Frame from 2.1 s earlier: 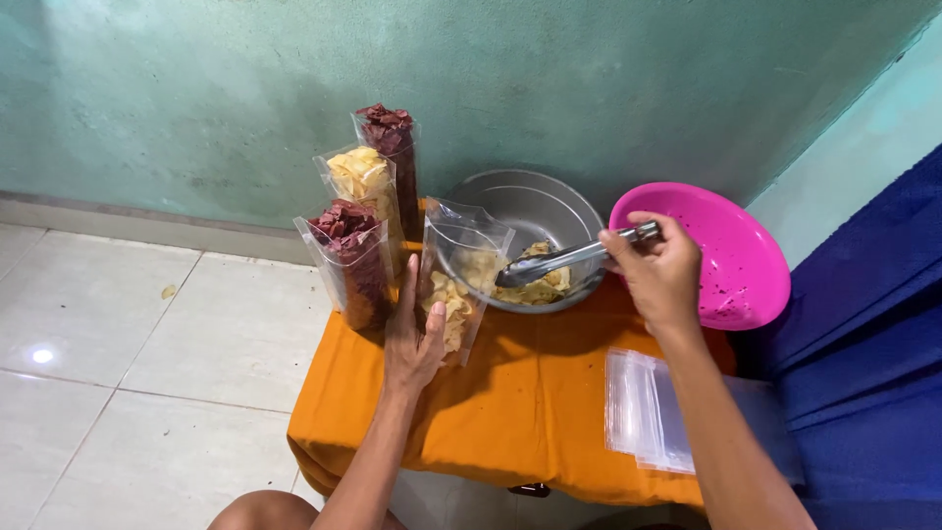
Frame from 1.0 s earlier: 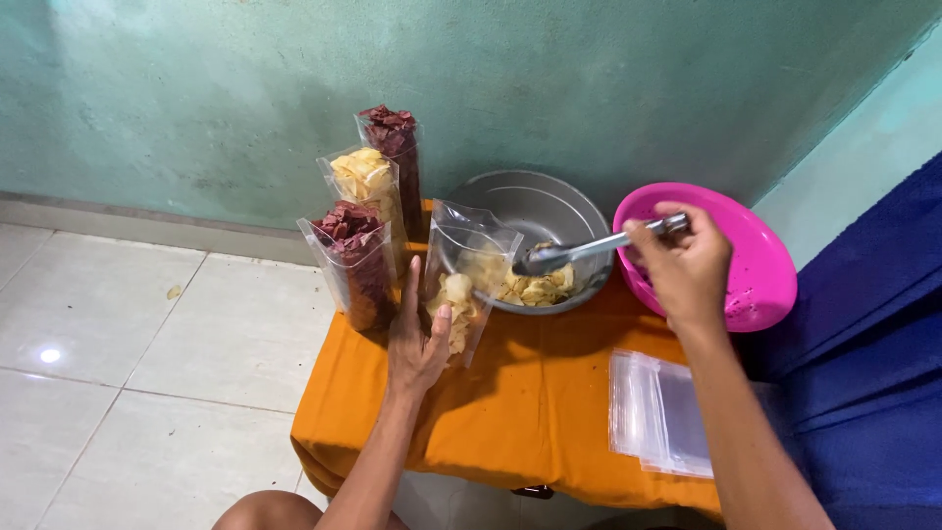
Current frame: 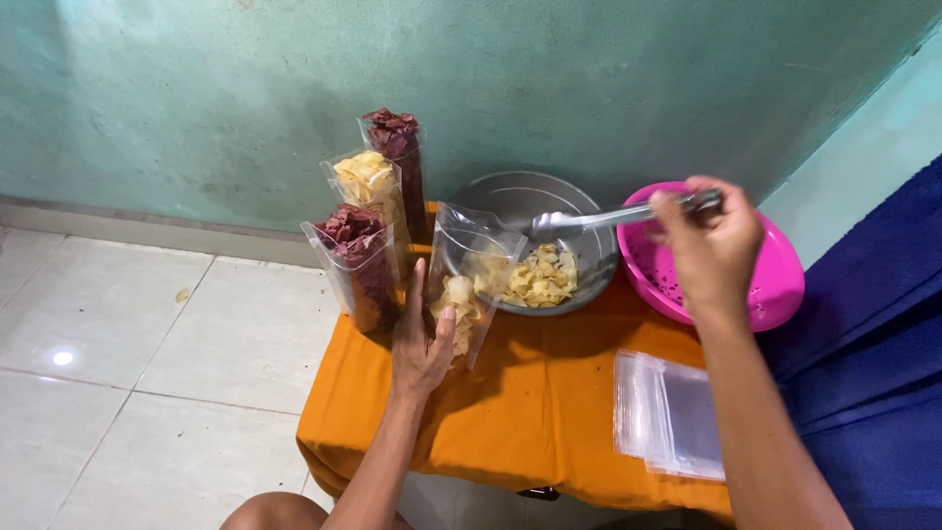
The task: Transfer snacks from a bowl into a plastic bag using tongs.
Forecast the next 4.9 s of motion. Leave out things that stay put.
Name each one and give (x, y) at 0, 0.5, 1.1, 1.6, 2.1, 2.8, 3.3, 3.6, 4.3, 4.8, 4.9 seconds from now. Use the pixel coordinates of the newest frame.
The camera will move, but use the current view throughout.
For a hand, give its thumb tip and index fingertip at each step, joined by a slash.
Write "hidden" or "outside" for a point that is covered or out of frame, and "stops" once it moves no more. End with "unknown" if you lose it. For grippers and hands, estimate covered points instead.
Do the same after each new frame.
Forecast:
metal tongs: (621, 216) (593, 247) (604, 190) (592, 259) (622, 186) (609, 259) (615, 252) (624, 236) (581, 242) (640, 180) (621, 187)
right hand: (654, 194)/(686, 183) (618, 228)/(644, 217) (655, 166)/(682, 158) (612, 239)/(639, 224) (679, 158)/(705, 153) (629, 235)/(659, 220) (637, 228)/(668, 212) (659, 209)/(688, 200) (601, 223)/(628, 205) (698, 152)/(725, 143) (672, 157)/(700, 143)

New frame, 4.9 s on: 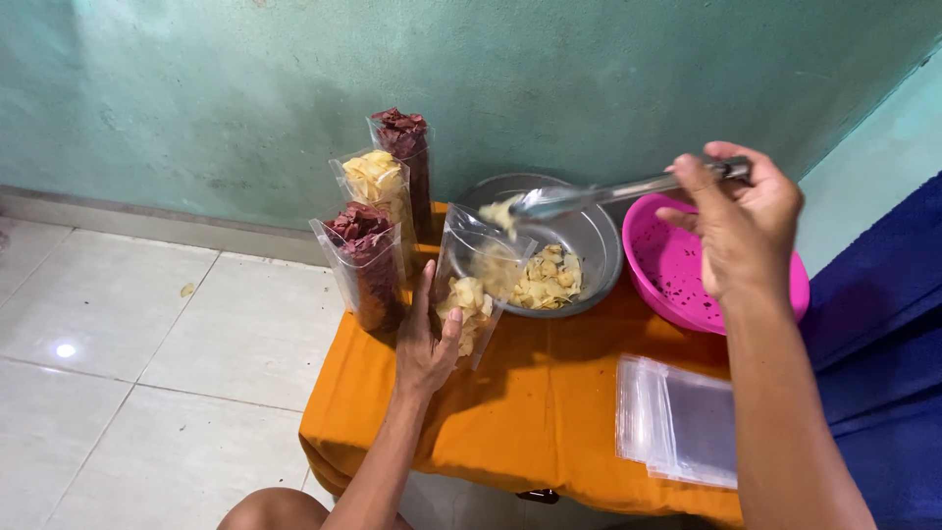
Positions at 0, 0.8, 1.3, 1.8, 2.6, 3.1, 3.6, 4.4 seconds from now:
metal tongs: (630, 190) (604, 247) (618, 200) (614, 261) (643, 222) (640, 214) (629, 253) (637, 215)
right hand: (683, 161)/(710, 148) (636, 229)/(663, 217) (670, 173)/(698, 168) (638, 238)/(665, 223) (693, 200)/(719, 191) (682, 191)/(709, 179) (651, 230)/(679, 215) (684, 196)/(709, 188)

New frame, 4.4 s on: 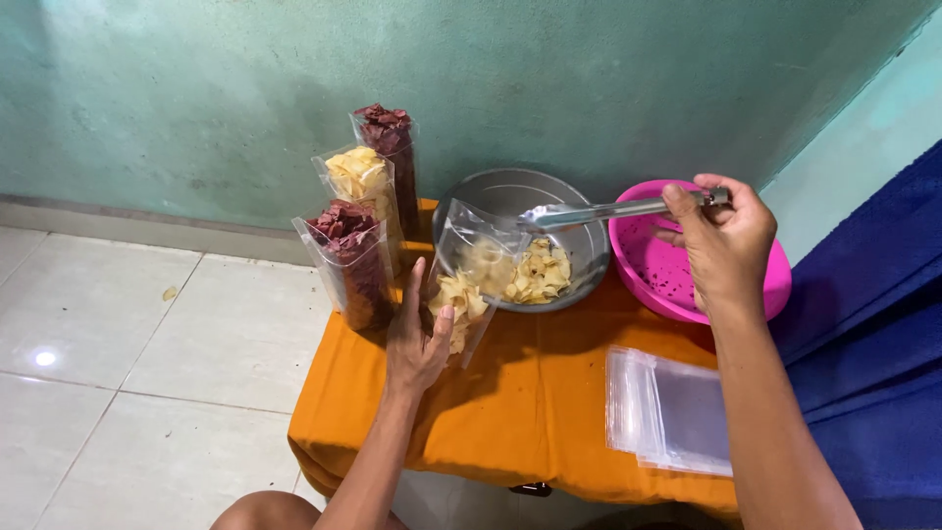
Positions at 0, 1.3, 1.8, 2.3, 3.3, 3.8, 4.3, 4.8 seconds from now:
metal tongs: (624, 208) (598, 191) (574, 260) (563, 278) stops
clear plastic bag partly filled with yellow chips: (471, 286) (468, 289) (474, 288) (507, 320) (542, 359) (473, 312) (507, 334) (520, 344)
left hand: (444, 309)/(420, 263) (448, 309)/(422, 258) (464, 327)/(441, 285) (512, 406)/(485, 323) (551, 399)/(523, 296) (525, 366)/(468, 311) (531, 421)/(488, 332) (469, 401)/(425, 311)
right hand: (670, 188)/(694, 180) (644, 160)/(679, 147) (599, 258)/(630, 247) (471, 376)/(522, 298) (507, 425)/(527, 368) (539, 390)/(546, 338) (485, 403)/(518, 328) (460, 393)/(480, 368)

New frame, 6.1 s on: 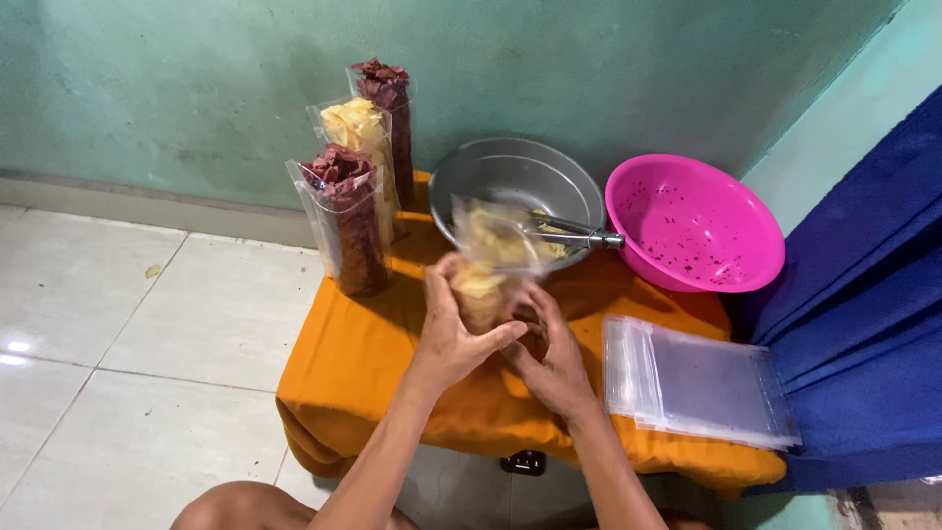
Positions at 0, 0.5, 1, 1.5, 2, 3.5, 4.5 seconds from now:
metal tongs: (571, 233) (571, 233) (571, 233) (571, 233) (571, 233) (571, 233) (544, 223)
clear plastic bag partly filled with yellow chips: (493, 268) (507, 285) (518, 287) (538, 290) (549, 289) (504, 279) (441, 234)
left hand: (528, 335)/(464, 259) (452, 292)/(488, 305) (464, 312)/(474, 325) (480, 325)/(493, 320) (522, 329)/(510, 315) (532, 315)/(494, 277) (472, 262)/(448, 222)
right hand: (502, 342)/(524, 282) (545, 311)/(537, 306) (549, 320)/(546, 314) (566, 321)/(560, 312) (569, 319)/(562, 316) (544, 316)/(536, 305) (576, 238)/(584, 202)

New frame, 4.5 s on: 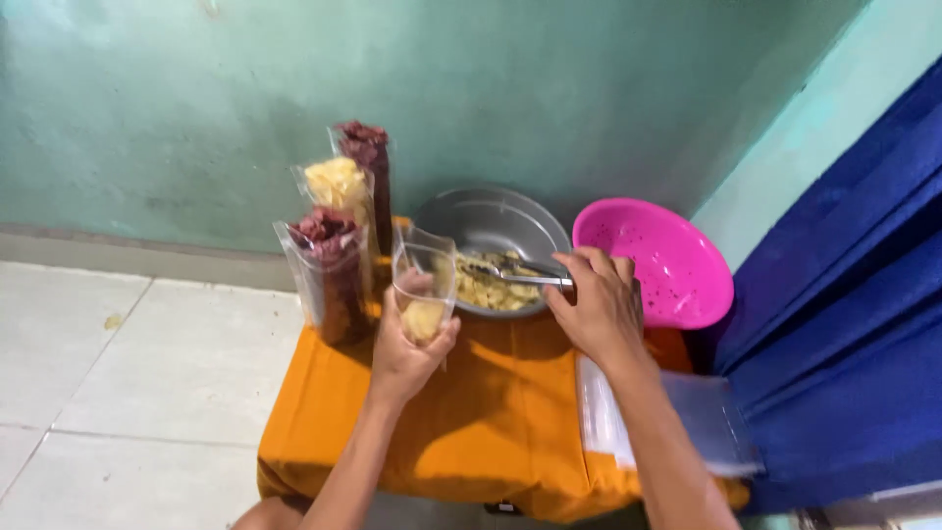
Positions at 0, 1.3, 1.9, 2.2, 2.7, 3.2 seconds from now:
metal tongs: (518, 274) (569, 217) (558, 237) (568, 234) (604, 208) (592, 215)
clear plastic bag partly filled with yellow chips: (424, 291) (423, 287) (447, 290) stops
left hand: (454, 318)/(429, 280) (457, 318)/(401, 268) (458, 324)/(417, 277) (446, 314)/(421, 268) (433, 317)/(420, 269) (435, 309)/(406, 263)
right hand: (549, 289)/(555, 255) (573, 204)/(599, 191) (567, 218)/(586, 219) (582, 217)/(600, 216) (637, 191)/(663, 193) (621, 198)/(644, 195)

